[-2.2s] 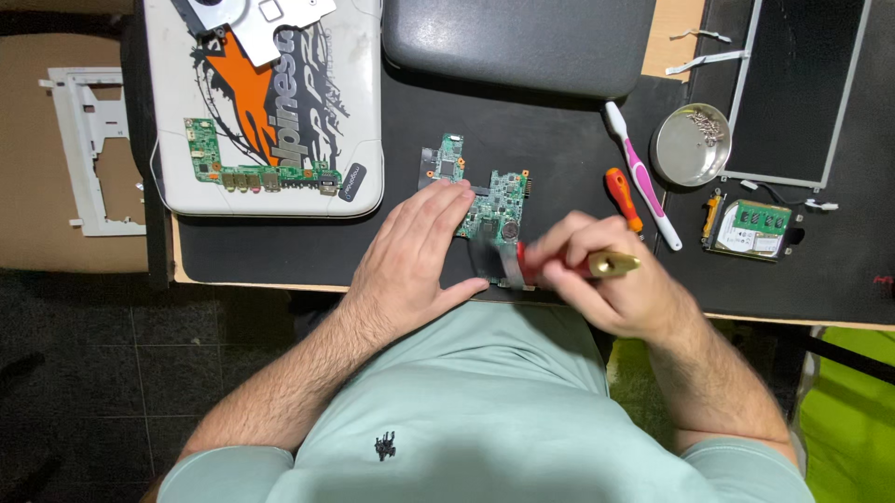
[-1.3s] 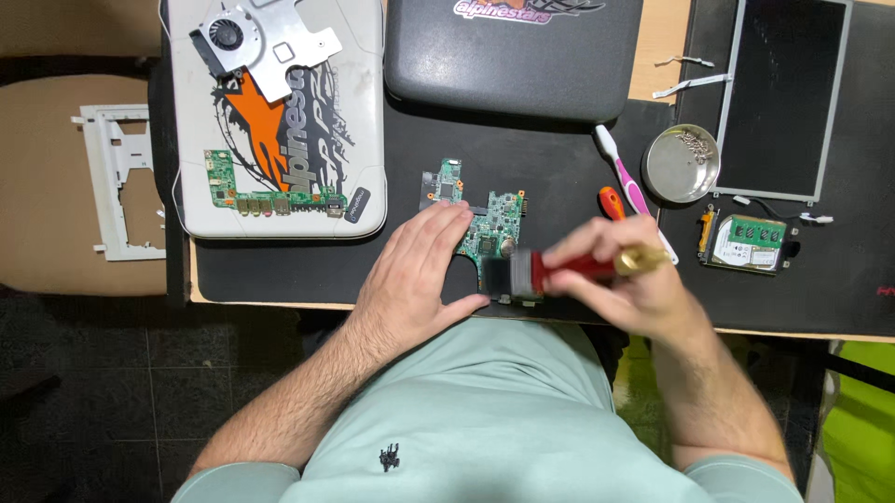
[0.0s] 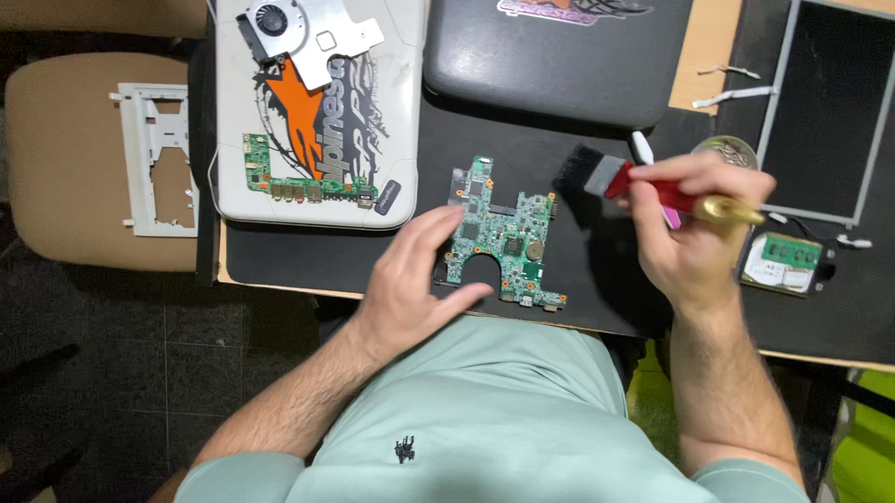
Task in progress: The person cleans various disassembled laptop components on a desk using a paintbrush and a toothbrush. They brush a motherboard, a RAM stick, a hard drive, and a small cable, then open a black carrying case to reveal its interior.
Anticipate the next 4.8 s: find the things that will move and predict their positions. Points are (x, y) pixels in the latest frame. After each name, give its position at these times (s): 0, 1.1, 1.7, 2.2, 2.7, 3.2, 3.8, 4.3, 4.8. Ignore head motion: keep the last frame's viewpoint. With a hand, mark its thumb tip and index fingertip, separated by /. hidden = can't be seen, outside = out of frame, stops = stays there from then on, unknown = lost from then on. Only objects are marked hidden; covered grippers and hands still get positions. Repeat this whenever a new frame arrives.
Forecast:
green laptop motherboard: (501, 238) (492, 237) (493, 236) (494, 235) (496, 237) (497, 235) (500, 238) (511, 264) (514, 280)
red-handled paintbrush: (643, 187) (542, 156) (545, 184) (569, 190) (610, 194) (621, 193) (588, 261) (607, 297) (594, 329)
left hand: (491, 288)/(457, 216) (448, 276)/(445, 270) (449, 277)/(446, 273) (449, 275)/(447, 273) (449, 274)/(445, 273) (456, 272)/(444, 275) (465, 272)/(444, 253) (498, 287)/(460, 199) (527, 339)/(492, 194)
right hand: (639, 178)/(700, 185) (532, 154)/(563, 157) (545, 181)/(578, 181) (565, 192)/(603, 198) (606, 185)/(641, 205) (620, 180)/(654, 193) (544, 271)/(568, 247) (558, 290)/(611, 281) (531, 343)/(582, 338)

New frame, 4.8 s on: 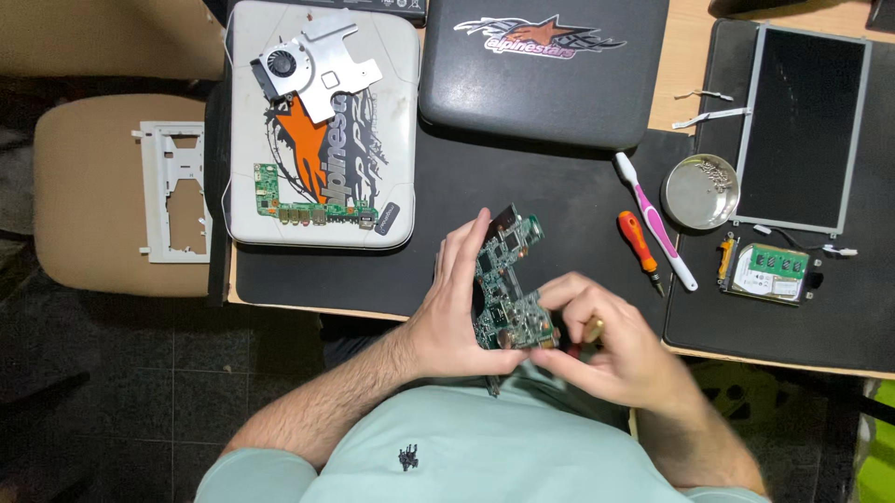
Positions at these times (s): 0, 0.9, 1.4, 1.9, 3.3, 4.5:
green laptop motherboard: (509, 291) (512, 276) (507, 273) (509, 272) (510, 283) (506, 291)
red-handled paintbrush: (587, 335) (614, 262) (617, 278) (628, 275) (607, 253) (610, 231)
left hand: (524, 348)/(485, 210) (504, 315)/(496, 208) (507, 315)/(496, 208) (508, 316)/(496, 209) (494, 327)/(497, 215) (489, 329)/(495, 219)
right hand: (527, 350)/(576, 344) (676, 260)/(676, 259) (675, 255)/(687, 251) (681, 243)/(697, 227) (643, 210)/(678, 202) (624, 199)/(668, 195)

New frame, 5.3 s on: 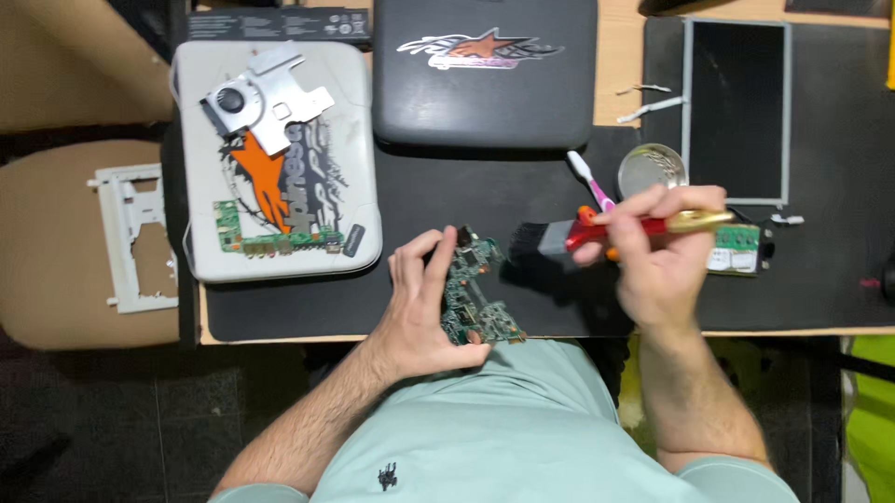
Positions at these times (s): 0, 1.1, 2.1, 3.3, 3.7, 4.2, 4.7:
green laptop motherboard: (473, 293) (361, 217) (308, 131) (202, 140) (291, 114) (255, 121) (238, 135)
red-handled paintbrush: (594, 233) (536, 247) stops
cooling fan with metal heatsink plate: (267, 101) (267, 101) hidden (279, 52) outside (303, 74) (273, 79)
left hand: (470, 338)/(454, 225) (377, 279)/(340, 136) (312, 196)/(294, 47) (200, 213)/(143, 42) (280, 175)/(268, 20) (272, 182)/outside (263, 211)/(231, 173)
right hand: (614, 213)/(653, 219) (555, 276)/(558, 273) (537, 274)/(547, 258) (326, 88)/(321, 65) (401, 22)/outside (346, 104)/(342, 87) (315, 118)/(310, 106)

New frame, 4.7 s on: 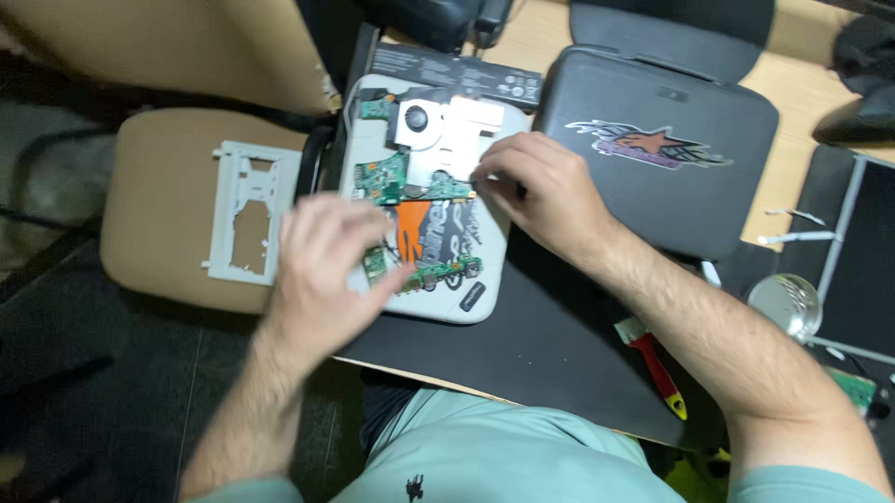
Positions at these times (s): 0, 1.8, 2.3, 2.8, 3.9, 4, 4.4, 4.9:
red-handled paintbrush: (643, 345) (643, 345) (643, 345) (643, 345) (692, 350) (704, 361) (688, 334) (688, 334)
left hand: (410, 262)/(395, 224) (609, 403)/(579, 398) (610, 401)/(581, 395) (635, 371)/(630, 344) (705, 353)/(729, 350) (733, 378)/(746, 375) (837, 408)/(834, 404) (833, 384)/(851, 369)

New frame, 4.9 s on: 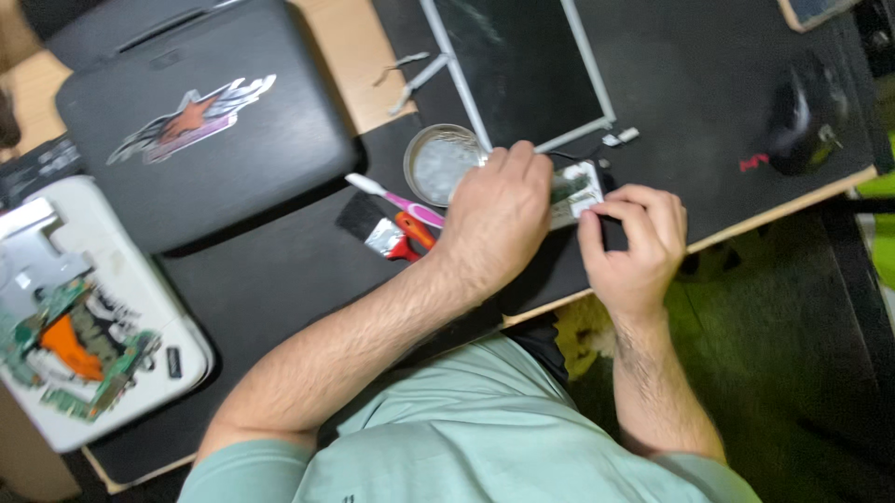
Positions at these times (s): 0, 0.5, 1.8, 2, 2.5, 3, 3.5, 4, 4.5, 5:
green RAM stick: (562, 184) (403, 286) (319, 265) (315, 265) (316, 263) (316, 260) (314, 264) (304, 261) (300, 283) (293, 279)
pink and white toothbrush: (414, 210) (414, 210) (394, 269) (360, 287) (358, 288) (356, 292) (348, 289) (342, 295) (331, 297) (334, 307)
left hand: (541, 201)/(534, 180) (398, 285)/(402, 271) (306, 272)/(315, 244) (304, 273)/(308, 242) (304, 269)/(309, 244) (305, 266)/(307, 241) (300, 266)/(303, 240) (293, 266)/(294, 240) (289, 283)/(288, 257) (283, 282)/(280, 256)
right hand: (587, 203)/(594, 212) (593, 240)/(588, 245) (415, 294)/(399, 255) (382, 308)/(361, 274) (375, 309)/(361, 282) (370, 305)/(359, 291) (362, 302)/(350, 291) (356, 304)/(344, 296) (344, 309)/(335, 303) (347, 317)/(336, 311)

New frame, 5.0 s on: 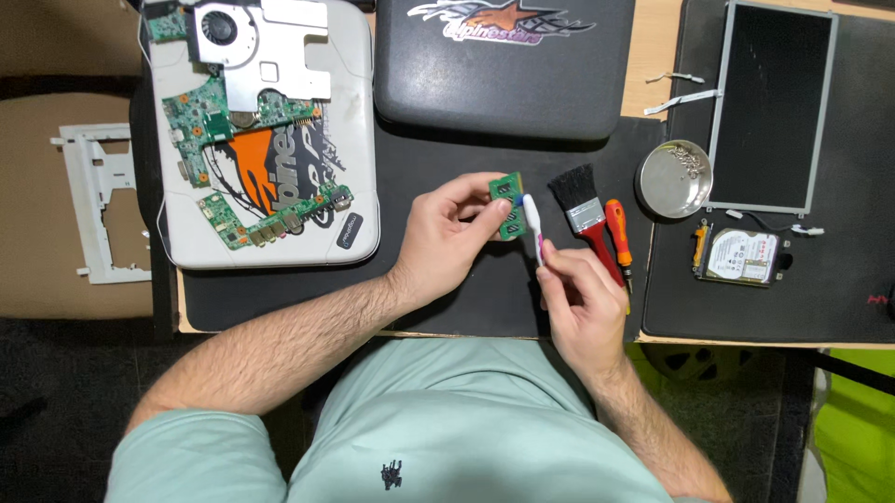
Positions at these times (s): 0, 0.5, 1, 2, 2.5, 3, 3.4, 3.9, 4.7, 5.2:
green RAM stick: (509, 205) (503, 198) (515, 216) (509, 207) (492, 196) (501, 200) (500, 199) (493, 192) (502, 197) (521, 219)
pink and white toothbrush: (538, 249) (539, 244) (542, 236) (540, 240) (534, 246) (540, 243) (533, 238) (532, 237) (543, 230) (568, 228)
left hand: (506, 203)/(512, 179) (499, 196)/(505, 173) (510, 211)/(517, 187) (505, 206)/(509, 184) (489, 192)/(492, 173) (496, 197)/(499, 177) (499, 198)/(502, 175) (492, 192)/(494, 168) (498, 194)/(502, 173) (518, 223)/(532, 206)
right hand: (544, 264)/(540, 253) (543, 261)/(540, 250) (546, 252)/(545, 241) (549, 251)/(547, 241) (545, 255)/(542, 243) (539, 256)/(536, 245) (537, 251)/(534, 242) (535, 252)/(530, 244) (547, 250)/(544, 241) (572, 242)/(577, 225)

